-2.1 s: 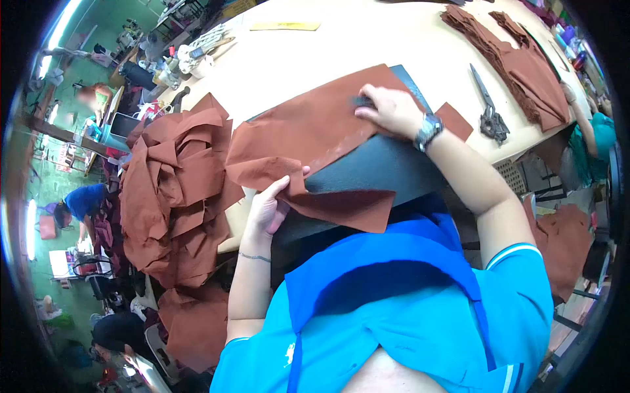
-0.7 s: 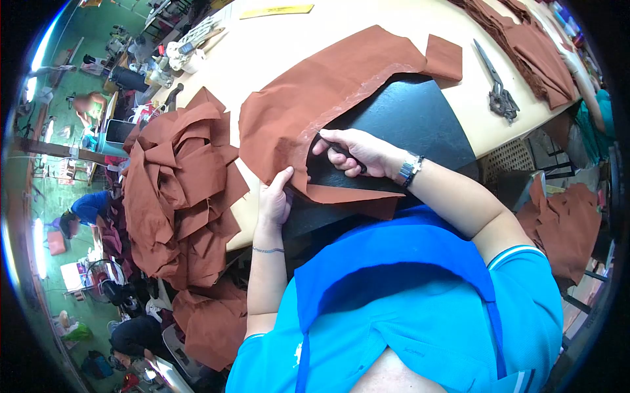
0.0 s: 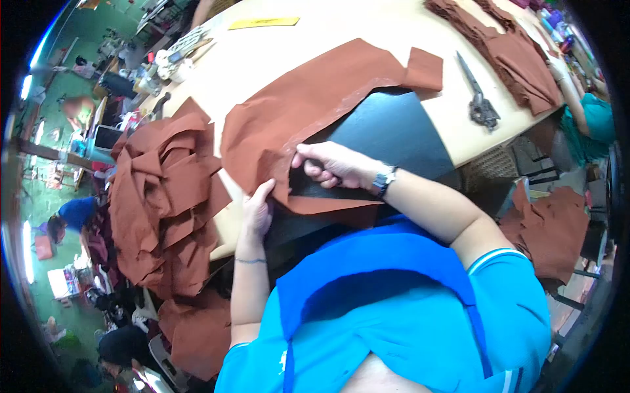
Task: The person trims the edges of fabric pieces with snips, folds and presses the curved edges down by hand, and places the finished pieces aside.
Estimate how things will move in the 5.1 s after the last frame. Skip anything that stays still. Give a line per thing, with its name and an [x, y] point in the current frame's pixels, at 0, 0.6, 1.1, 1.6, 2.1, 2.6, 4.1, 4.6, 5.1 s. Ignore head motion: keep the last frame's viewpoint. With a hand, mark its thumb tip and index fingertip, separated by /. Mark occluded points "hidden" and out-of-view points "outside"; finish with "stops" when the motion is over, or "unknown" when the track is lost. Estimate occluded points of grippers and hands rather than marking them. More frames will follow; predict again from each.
rust-brown fabric piece with curved cutout: [295, 106] [288, 93] [287, 92] [283, 95] [280, 95] [278, 96] [340, 170] [336, 163] [332, 164]
small black thread snips: [313, 162] [386, 114] [377, 111] [375, 109] [375, 110] [421, 98] [451, 78] stops
left hand: [267, 181]/[266, 168] [338, 119]/[335, 113] [334, 110]/[332, 111] [331, 108]/[329, 109] [331, 109]/[329, 109] [313, 122]/[318, 115] [374, 138]/[352, 117] [344, 121]/[347, 115] [336, 124]/[340, 120]
right hand: [301, 147]/[300, 166] [384, 100]/[371, 114] [371, 95]/[358, 108] [369, 94]/[359, 107] [369, 96]/[359, 110] [415, 74]/[402, 88] [389, 66]/[375, 58] [373, 109]/[367, 109] [377, 122]/[362, 114]

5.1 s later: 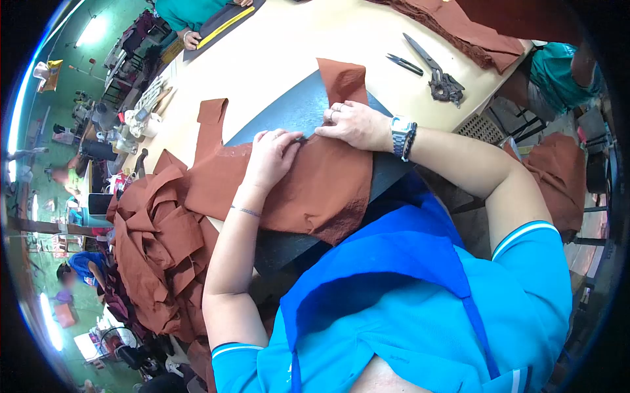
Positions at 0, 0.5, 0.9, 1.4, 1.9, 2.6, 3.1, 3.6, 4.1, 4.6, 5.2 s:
rust-brown fabric piece with curved cutout: [303, 185] [295, 186] [281, 187] [280, 189] [295, 187] [325, 178] [328, 184] [322, 197] [316, 212] [309, 218] [301, 224]
left hand: [298, 145]/[301, 140] [286, 150]/[295, 144] [265, 150]/[274, 145] [264, 151]/[274, 145] [269, 193]/[255, 173] [294, 161]/[283, 150] [292, 169]/[291, 164] [291, 175]/[288, 168] [281, 199]/[279, 195] [276, 209]/[278, 202] [259, 219]/[263, 212]
right hand: [336, 133]/[320, 129] [324, 147]/[311, 138] [321, 149]/[300, 140] [309, 149]/[291, 142] [348, 117]/[339, 112] [307, 126]/[296, 122] [315, 157]/[292, 137] [308, 173]/[289, 151] [309, 201]/[287, 175] [307, 213]/[284, 189] [302, 217]/[277, 200]

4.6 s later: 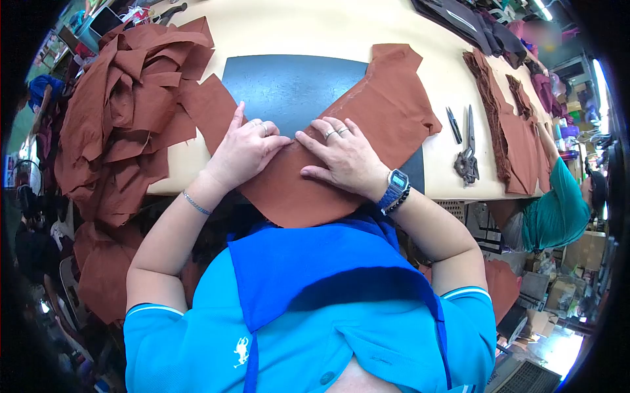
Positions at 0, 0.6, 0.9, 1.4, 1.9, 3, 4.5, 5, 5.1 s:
rust-brown fabric piece with curved cutout: [300, 177] [289, 178] [283, 177] [280, 170] [123, 202] hidden hidden hidden hidden
larger rust-brown fabric piece with long straps: hidden hidden hidden hidden hidden hidden [321, 109] [415, 30] [345, 5]
left hand: [276, 146]/[282, 142] [251, 143]/[261, 140] [248, 143]/[258, 137] [254, 207]/[252, 217] [41, 273]/[41, 248] [75, 212]/[75, 220] [250, 112]/[239, 101] [68, 41]/[73, 28] outside
right hand: [304, 172]/[300, 135] [297, 172]/[286, 139] [289, 177]/[287, 144] [285, 188]/[286, 139] [328, 98]/[329, 79] [323, 108]/[323, 94] [378, 76]/[382, 67] [583, 112]/[582, 86] [552, 38]/[541, 22]

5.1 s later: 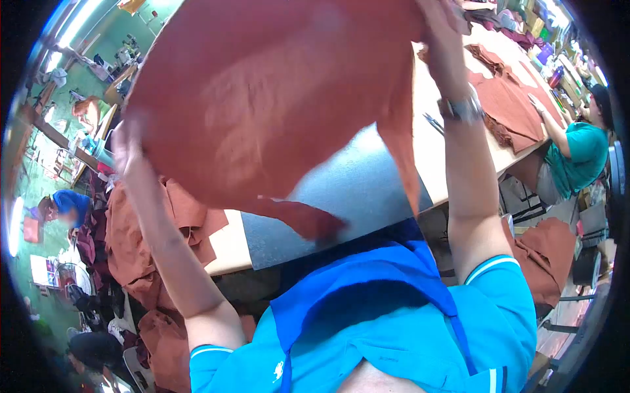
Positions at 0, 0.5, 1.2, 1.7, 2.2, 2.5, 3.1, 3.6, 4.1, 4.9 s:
larger rust-brown fabric piece with long straps: [276, 98] [303, 114] [296, 120] [295, 115] [294, 118] [295, 117] [294, 118] [293, 120] [281, 135] [273, 131]
small black thread snips: [434, 124] [434, 124] [423, 111] [297, 142] [295, 174] [291, 170] [291, 171] [294, 172] [330, 148] [350, 149]
left hand: [131, 123]/[138, 114] [260, 161]/[256, 160] [261, 182]/[261, 172] [257, 184]/[249, 170] [251, 185]/[243, 170] [251, 185]/[244, 170] [251, 186]/[242, 169] [250, 185]/[243, 171] [252, 225]/[223, 203] [310, 155]/[307, 152]
right hand: outside [367, 139]/[369, 121] [422, 113]/[419, 106] [284, 140]/[287, 160] [285, 158]/[281, 178] [285, 157]/[281, 174] [284, 159]/[282, 177] [286, 161]/[285, 179] [318, 160]/[325, 149] [349, 134]/[338, 150]

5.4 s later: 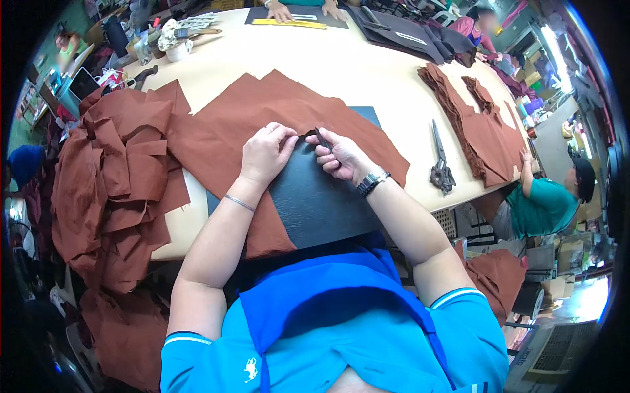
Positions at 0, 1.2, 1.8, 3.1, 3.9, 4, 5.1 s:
larger rust-brown fabric piece with long straps: [261, 108] [259, 109] [246, 134] [255, 202] [260, 198] [258, 192] [281, 206]
small black thread snips: [323, 140] [335, 143] [429, 145] stops
left hand: [292, 136]/[291, 135] [294, 139]/[291, 137] [286, 113]/[266, 97] [296, 150]/[300, 125] [331, 195]/[328, 173] [331, 171]/[325, 152] [318, 163]/[321, 159]
right hand: [323, 128]/[310, 141] [336, 127]/[321, 142] [324, 176]/[339, 148] [385, 110]/[382, 96] [406, 138]/[402, 132] [400, 137]/[396, 129] [352, 159]/[347, 157]

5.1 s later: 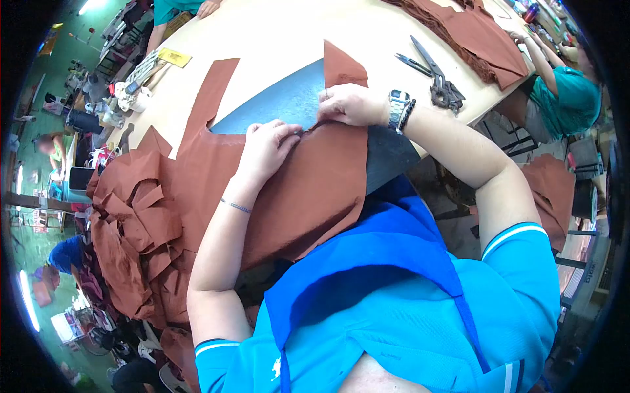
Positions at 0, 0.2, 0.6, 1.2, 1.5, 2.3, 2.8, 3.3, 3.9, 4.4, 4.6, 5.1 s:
larger rust-brown fabric piece with long straps: [276, 196] [276, 197] [273, 199] [271, 196] [267, 197] [280, 180] [323, 160] [319, 167] [306, 180] [301, 188] [297, 196] [290, 200]
left hand: [295, 138]/[297, 133] [293, 140]/[298, 135] [290, 143]/[298, 138] [262, 145]/[270, 140] [257, 144]/[266, 138] [242, 168]/[228, 154] [328, 182]/[301, 147] [273, 155]/[273, 147] [272, 159]/[272, 150] [265, 177]/[267, 170] [264, 177]/[263, 171] [250, 192]/[248, 190]
right hand: [328, 118]/[322, 119] [333, 118]/[322, 121] [328, 132]/[314, 128] [324, 141]/[305, 132] [319, 139]/[291, 133] [353, 110]/[348, 102] [311, 108]/[295, 96] [309, 119]/[293, 106] [292, 164]/[280, 134] [292, 165]/[286, 122] [283, 188]/[271, 159] [282, 202]/[264, 173]

